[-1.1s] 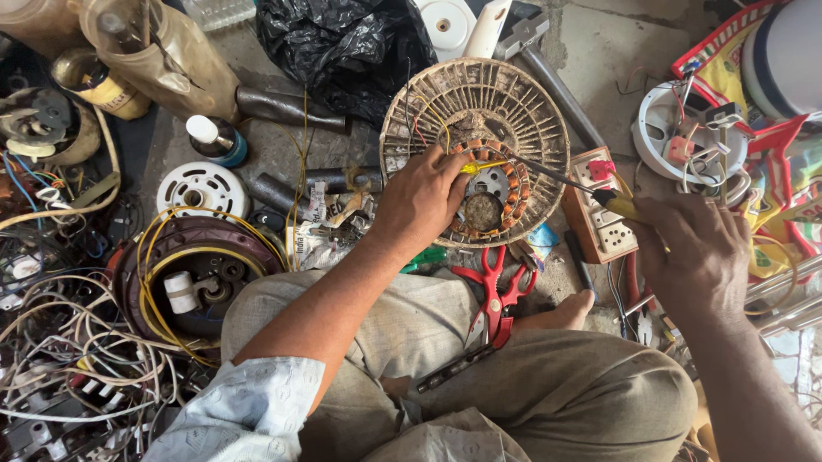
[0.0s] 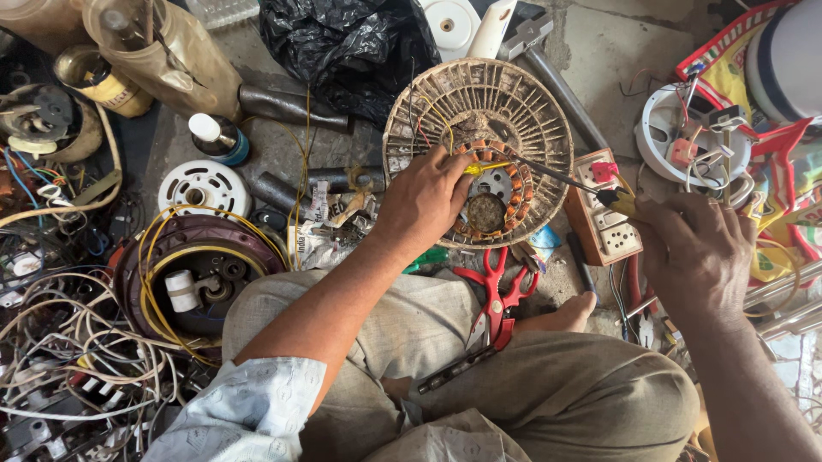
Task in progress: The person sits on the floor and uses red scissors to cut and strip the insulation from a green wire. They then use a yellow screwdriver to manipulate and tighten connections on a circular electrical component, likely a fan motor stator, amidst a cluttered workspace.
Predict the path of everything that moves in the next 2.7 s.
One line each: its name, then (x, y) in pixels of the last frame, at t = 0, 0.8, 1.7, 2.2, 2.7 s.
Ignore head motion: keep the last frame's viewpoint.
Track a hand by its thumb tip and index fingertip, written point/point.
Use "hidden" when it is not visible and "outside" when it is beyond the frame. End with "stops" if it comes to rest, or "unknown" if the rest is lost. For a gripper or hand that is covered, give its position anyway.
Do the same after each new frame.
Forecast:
yellow-handled soldering iron: (616, 201) (618, 199) (645, 224) (634, 237) (616, 242)
right hand: (634, 222)/(643, 213) (642, 218)/(652, 207) (652, 247)/(673, 238) (632, 260)/(658, 250) (620, 262)/(644, 246)

